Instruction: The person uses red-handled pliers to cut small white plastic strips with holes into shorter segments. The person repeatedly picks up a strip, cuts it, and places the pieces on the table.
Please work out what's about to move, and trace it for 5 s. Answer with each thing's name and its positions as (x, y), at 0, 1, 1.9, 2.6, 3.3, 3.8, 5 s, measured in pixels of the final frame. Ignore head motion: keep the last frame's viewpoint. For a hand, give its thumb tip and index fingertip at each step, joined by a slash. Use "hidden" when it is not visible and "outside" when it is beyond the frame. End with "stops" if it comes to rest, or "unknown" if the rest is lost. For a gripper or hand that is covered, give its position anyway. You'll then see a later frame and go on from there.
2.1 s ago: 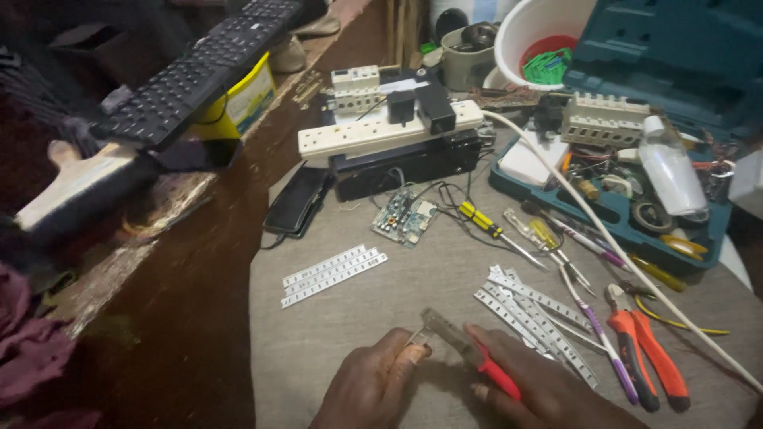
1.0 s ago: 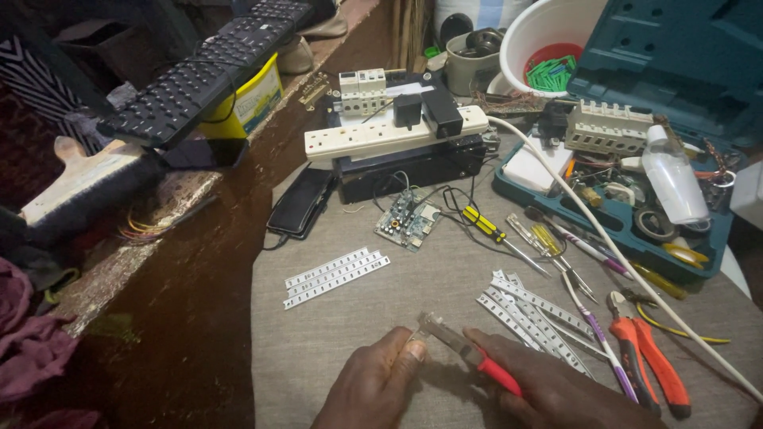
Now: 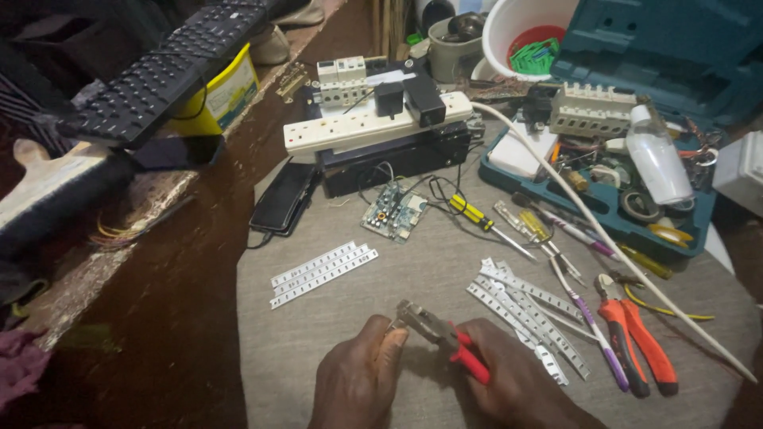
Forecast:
red-handled pliers: (453, 346) (456, 354) (445, 353) (470, 371) (466, 365) (467, 361) (478, 357)
white perforated strip: (396, 324) (393, 331) (389, 332) (362, 347) (339, 305) stops
left hand: (401, 334)/(393, 342) (387, 346)/(396, 376) (375, 344)/(387, 373) (346, 353)/(357, 367) (330, 328)/(330, 302) (340, 323)/(348, 309) (318, 326)/(324, 331)
right hand: (447, 354)/(453, 351) (459, 391)/(438, 339) (444, 378)/(432, 359) (469, 339)/(496, 395) (463, 400)/(474, 328) (462, 396)/(475, 326) (472, 393)/(486, 317)

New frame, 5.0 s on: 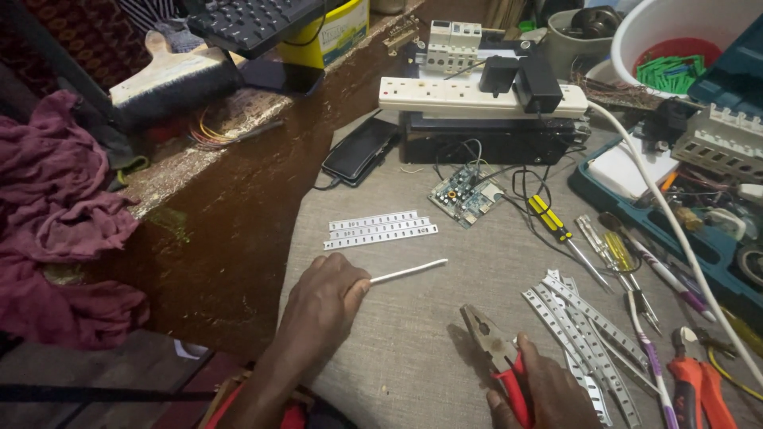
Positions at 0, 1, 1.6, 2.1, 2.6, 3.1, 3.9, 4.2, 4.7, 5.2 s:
red-handled pliers: (505, 367) (504, 365) (539, 374) (513, 350) (481, 341) (479, 339) (480, 337) (481, 339) (475, 348) (486, 355)
white perforated strip: (391, 275) (394, 291) (399, 287) (407, 282) (402, 296) (406, 298) (412, 302) (415, 305) (416, 308) (420, 312)
left hand: (365, 283)/(367, 290) (379, 293)/(388, 281) (391, 270)/(377, 290) (400, 289)/(426, 306) (398, 303)/(421, 318) (405, 302)/(422, 321) (415, 305)/(423, 326) (414, 309)/(425, 328) (413, 312)/(435, 328) (420, 320)/(451, 319)
right hand: (489, 399)/(526, 332) (486, 394)/(519, 336) (518, 390)/(538, 336) (507, 399)/(502, 357) (488, 399)/(466, 376) (490, 394)/(468, 357) (488, 380)/(486, 357) (489, 381)/(478, 373) (498, 399)/(477, 387) (499, 405)/(477, 362)

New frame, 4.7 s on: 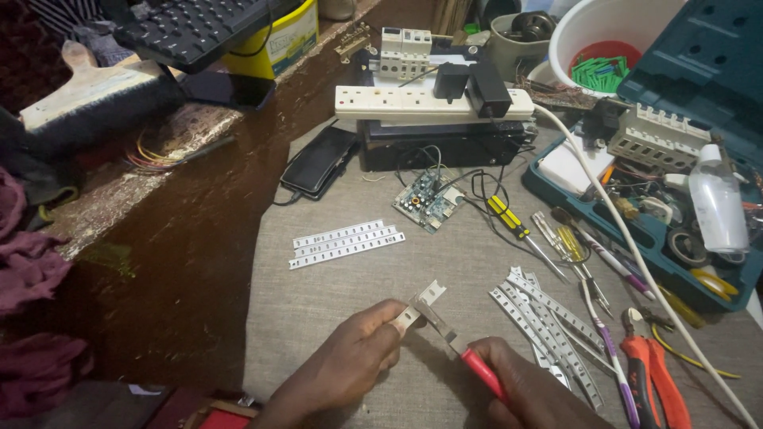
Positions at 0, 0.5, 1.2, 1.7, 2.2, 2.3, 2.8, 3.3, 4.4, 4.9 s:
red-handled pliers: (464, 353) (473, 357) (480, 361) (487, 359) (487, 356) (491, 358) (487, 360) (498, 353) (479, 369) (478, 380)
white perforated strip: (404, 321) (409, 325) (420, 333) (433, 323) (435, 322) (437, 328) (433, 318) (417, 316) (419, 336) (430, 340)
left hand: (402, 325)/(425, 338) (412, 333)/(440, 329) (427, 337)/(427, 363) (458, 322)/(443, 338) (468, 327)/(445, 326) (469, 333)/(447, 321) (435, 330)/(436, 309) (426, 326)/(421, 313) (437, 341)/(417, 337) (440, 346)/(431, 337)
right hand: (491, 401)/(469, 390) (491, 404)/(465, 364) (498, 409)/(476, 375) (492, 392)/(486, 370) (482, 370)/(494, 356) (480, 377)/(485, 351) (488, 395)/(483, 338) (501, 335)/(526, 394) (491, 419)/(459, 384) outside/(463, 397)

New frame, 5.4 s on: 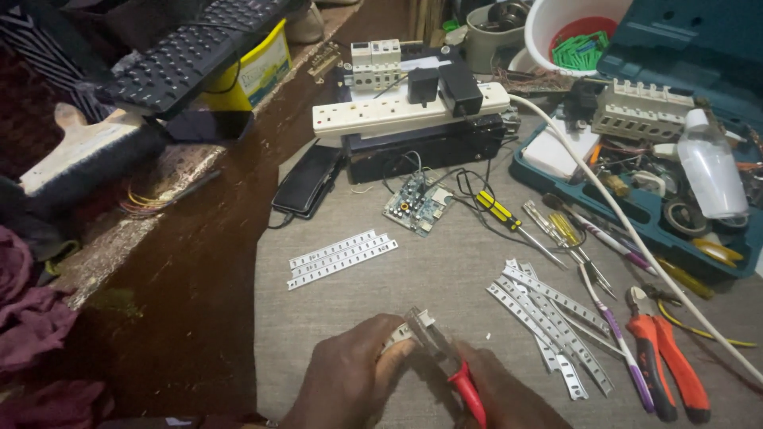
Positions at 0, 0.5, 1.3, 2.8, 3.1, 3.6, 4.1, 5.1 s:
red-handled pliers: (455, 372) (475, 367) (507, 358) (509, 354) stops
white perforated strip: (395, 341) (357, 317) (359, 323) (355, 289) (353, 277) (342, 274) (334, 276) (327, 271)
left hand: (411, 348)/(410, 330) (370, 310)/(385, 296) (359, 297)/(386, 288) (357, 285)/(376, 276) (348, 281)/(342, 257) (336, 289)/(338, 279) (304, 297)/(309, 284) (297, 291)/(300, 277)

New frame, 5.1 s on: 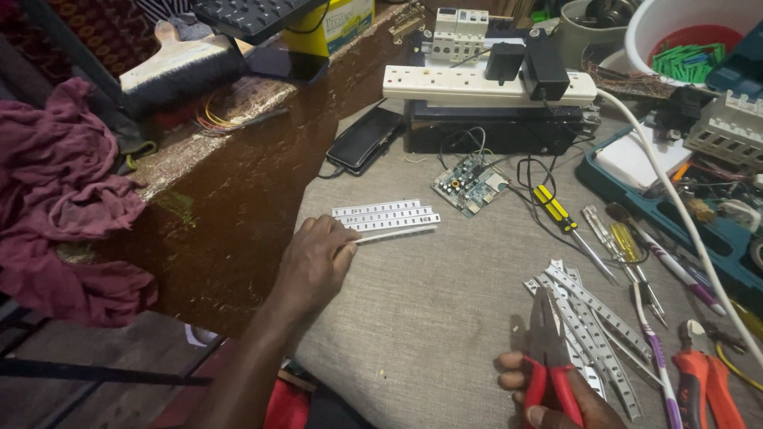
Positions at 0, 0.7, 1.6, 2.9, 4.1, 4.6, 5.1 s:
red-handled pliers: (550, 361) (482, 353) (476, 326) (499, 339) (521, 372) (508, 377) (509, 375)
white perforated strip: (384, 236) (412, 255) (415, 279) (453, 286) (390, 272) (416, 259) (411, 252)
left hand: (353, 247)/(357, 235) (387, 275)/(387, 267) (395, 304)/(394, 279) (445, 301)/(463, 315) (385, 281)/(384, 289) (414, 269)/(414, 257) (405, 260)/(405, 252)
right hand: (530, 416)/(516, 353) (483, 403)/(457, 362) (468, 372)/(463, 311) (492, 360)/(504, 358) (515, 399)/(508, 354) (507, 413)/(508, 349) (509, 412)/(513, 346)

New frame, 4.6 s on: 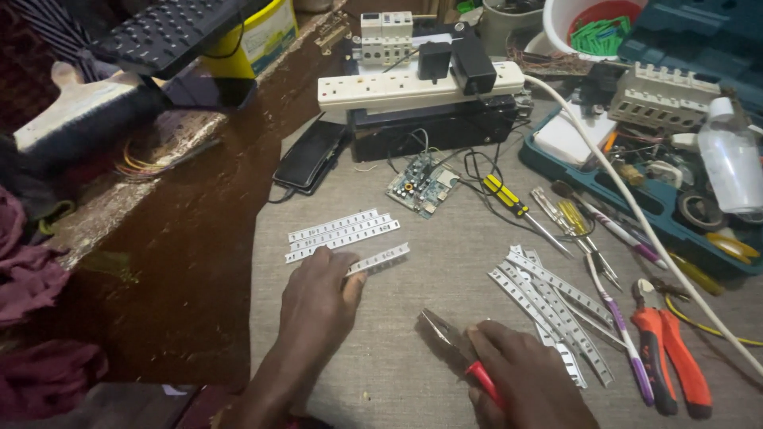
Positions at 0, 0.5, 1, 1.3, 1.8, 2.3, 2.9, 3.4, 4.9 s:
white perforated strip: (361, 266) (355, 260) (355, 261) (357, 260) (354, 255) (354, 255) (362, 253) (354, 262) (352, 246)
left hand: (360, 276)/(360, 263) (349, 270)/(350, 260) (349, 268)/(348, 262) (350, 270)/(350, 271) (340, 259)/(348, 254) (343, 257)/(350, 251) (350, 263)/(355, 256) (342, 277)/(341, 267) (336, 261)/(330, 248)

